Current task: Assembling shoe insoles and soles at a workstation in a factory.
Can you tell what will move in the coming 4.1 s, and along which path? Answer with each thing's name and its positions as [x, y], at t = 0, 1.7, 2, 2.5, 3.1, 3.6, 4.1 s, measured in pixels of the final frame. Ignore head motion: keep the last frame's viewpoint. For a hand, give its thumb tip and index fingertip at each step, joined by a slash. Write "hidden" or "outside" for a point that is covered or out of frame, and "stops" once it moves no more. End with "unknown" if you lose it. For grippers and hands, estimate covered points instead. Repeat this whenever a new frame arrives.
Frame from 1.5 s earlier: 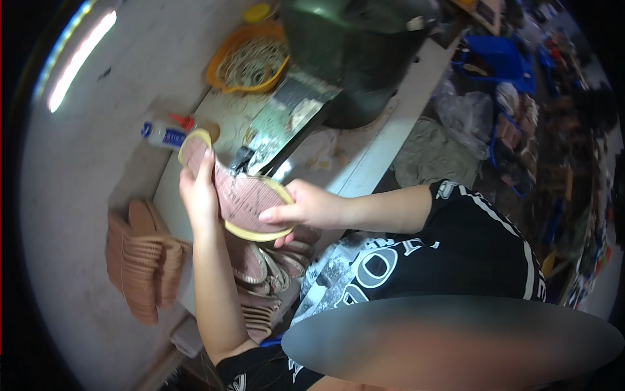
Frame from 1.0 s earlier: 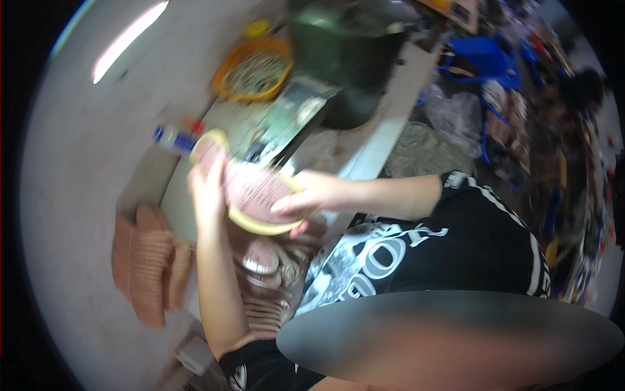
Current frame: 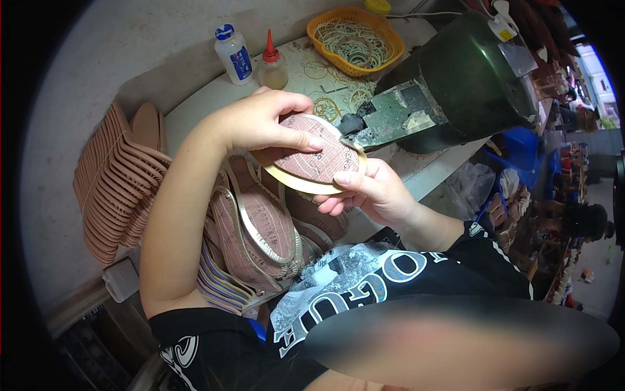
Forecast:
pink insole with gold edge trim: [305, 154] [336, 181] [333, 166] [318, 141] [315, 148] [304, 163] [286, 214]
left hand: [316, 150]/[301, 128] [313, 140]/[293, 168] [300, 120]/[283, 147] [307, 117]/[309, 79] [315, 147]/[298, 126] [313, 154]/[290, 155] [313, 160]/[296, 176]
right hand: [344, 170]/[321, 181] [357, 218]/[343, 220] [350, 209]/[337, 211] [331, 169]/[313, 172] [341, 171]/[316, 179] [345, 160]/[321, 177] [346, 147]/[325, 166]

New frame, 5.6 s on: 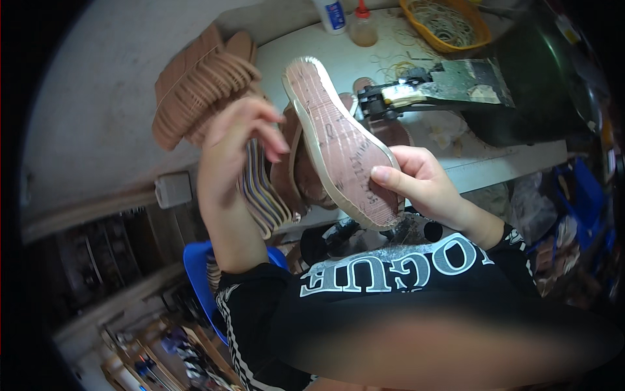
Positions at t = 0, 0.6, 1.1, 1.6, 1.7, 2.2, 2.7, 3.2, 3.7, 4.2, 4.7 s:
pink insole with gold edge trim: [340, 145] [324, 160] stops
pink insole with gold edge trim: hidden [246, 192] [367, 152] [370, 141] [370, 144] [375, 114] [389, 95] [378, 90] [365, 81] [351, 117] [397, 132]
left hand: [250, 103]/[272, 116] [246, 186]/[231, 193] [356, 166]/[361, 142] [372, 151]/[362, 134] [381, 152]/[364, 123] [375, 70]/[365, 60] [389, 51]/[355, 46] [385, 56]/[374, 23] [379, 81]/[369, 71] [384, 87]/[363, 91] [399, 90]/[379, 119]
right hand: [376, 175]/[361, 175] [432, 194]/[417, 172] [375, 173]/[359, 176] [384, 171]/[389, 179] [387, 175]/[391, 181] [392, 155]/[376, 143] [408, 134]/[394, 132] [394, 110]/[378, 118] [402, 86]/[380, 98] [407, 80]/[388, 92] [406, 110]/[393, 119]

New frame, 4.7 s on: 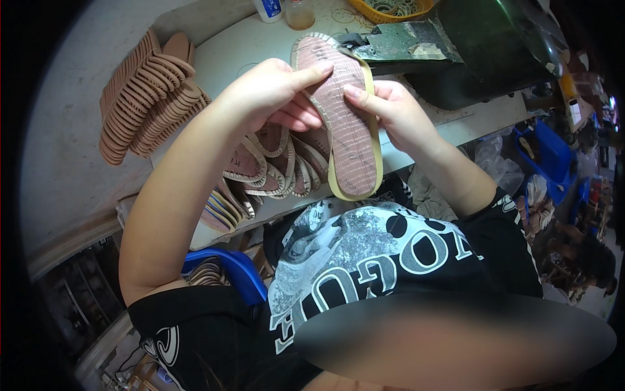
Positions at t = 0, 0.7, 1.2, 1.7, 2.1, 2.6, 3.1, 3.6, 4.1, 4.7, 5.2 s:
pink insole with gold edge trim: [342, 115] [333, 90] [329, 64] [316, 81] [281, 118] [371, 118] [359, 95] [311, 102] [318, 120] [311, 125] [323, 131]
left hand: [339, 66]/[320, 104] [310, 44]/[287, 70] [329, 62]/[328, 27] [326, 69]/[297, 68] [327, 70]/[303, 87] [345, 70]/[317, 102] [327, 42]/[299, 72] [310, 74]/[311, 71] [309, 110]/[303, 94] [331, 135]/[313, 122] [331, 134]/[322, 117]
right hand: [350, 88]/[336, 101] [351, 141]/[336, 155] [345, 85]/[323, 97] [358, 75]/[329, 97] [351, 65]/[328, 82] [358, 80]/[348, 98] [390, 95]/[375, 108] [334, 101]/[342, 102] [338, 106]/[345, 118] [342, 135]/[342, 131] [345, 135]/[354, 126]

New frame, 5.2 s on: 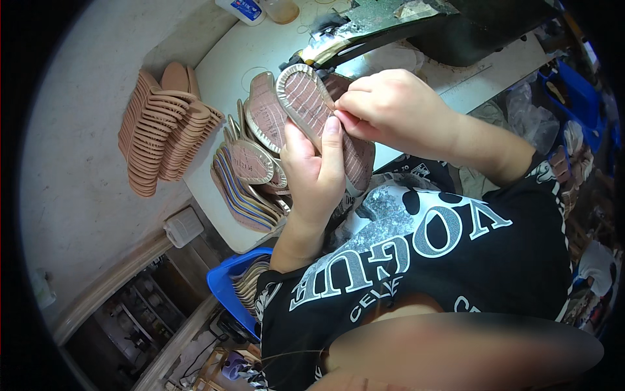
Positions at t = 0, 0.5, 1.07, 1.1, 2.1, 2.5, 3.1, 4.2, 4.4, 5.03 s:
pink insole with gold edge trim: [324, 122] [320, 122] [311, 113] [317, 114] [287, 99] [292, 113] [284, 108] [275, 102] [304, 96] [295, 79]
left hand: [332, 123]/[321, 108] [316, 118]/[308, 103] [283, 88]/[279, 76] [285, 84]/[281, 75] [243, 58]/[254, 61] [298, 105]/[272, 82] [311, 112]/[274, 99] [278, 93]/[250, 88] [268, 71]/[264, 65] [254, 38]/[250, 63]
right hand: [347, 120]/[354, 110] [338, 118]/[344, 109] [356, 141]/[341, 137] [358, 142]/[343, 137] [330, 130]/[326, 129] [335, 125]/[338, 103] [341, 113]/[349, 104] [367, 147]/[368, 135] [364, 119]/[348, 103] [330, 100]/[320, 103]

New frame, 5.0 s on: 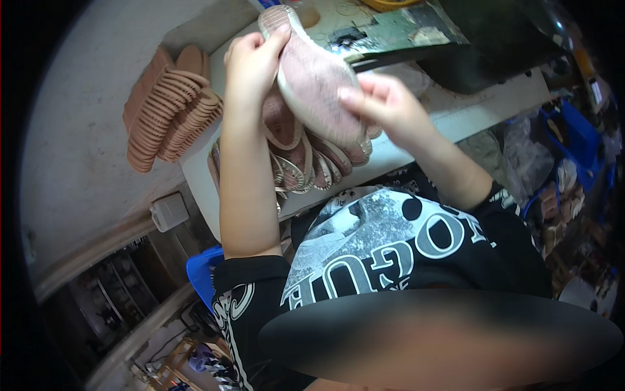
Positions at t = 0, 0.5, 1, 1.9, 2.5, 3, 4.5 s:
pink insole with gold edge trim: [312, 80] [264, 135] [288, 131] stops
pink insole with gold edge trim: [226, 187] [229, 188] [237, 136] [316, 96] [334, 76] [333, 69] [299, 97]
left hand: [281, 33]/[271, 56] [230, 188]/[223, 196] [254, 157]/[233, 140] [336, 89]/[321, 68] [322, 41]/[313, 44] [322, 32]/[316, 44] [319, 66]/[303, 79]
right hand: [343, 105]/[332, 107] [307, 160]/[333, 163] [323, 182]/[318, 155] [329, 120]/[333, 129] [361, 113]/[346, 109] [357, 116]/[346, 124] [348, 58]/[336, 78]

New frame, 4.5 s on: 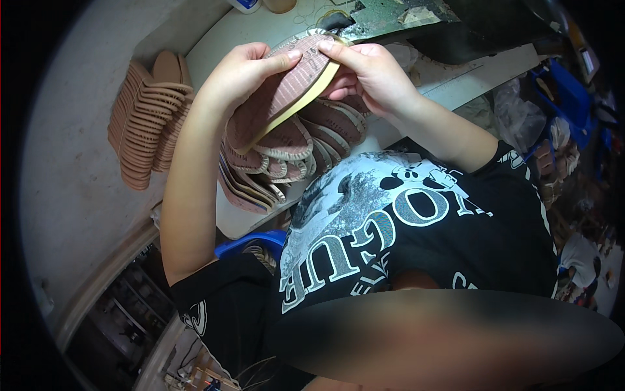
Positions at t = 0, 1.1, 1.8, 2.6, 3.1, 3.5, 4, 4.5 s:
pink insole with gold edge trim: [283, 93] [323, 73] [316, 44] [305, 55] [282, 98] [317, 109] [337, 70] [250, 123]
left hand: [298, 57]/[283, 71] [290, 51]/[287, 74] [308, 49]/[312, 16] [313, 56]/[291, 52] [310, 61]/[301, 72] [307, 50]/[301, 72] [299, 37]/[282, 75] [217, 89]/[249, 82]
right hand: [327, 46]/[317, 67] [357, 124]/[349, 129] [326, 63]/[315, 81] [340, 64]/[318, 80] [336, 47]/[317, 65] [330, 41]/[320, 60] [376, 78]/[362, 86] [302, 139]/[290, 140]

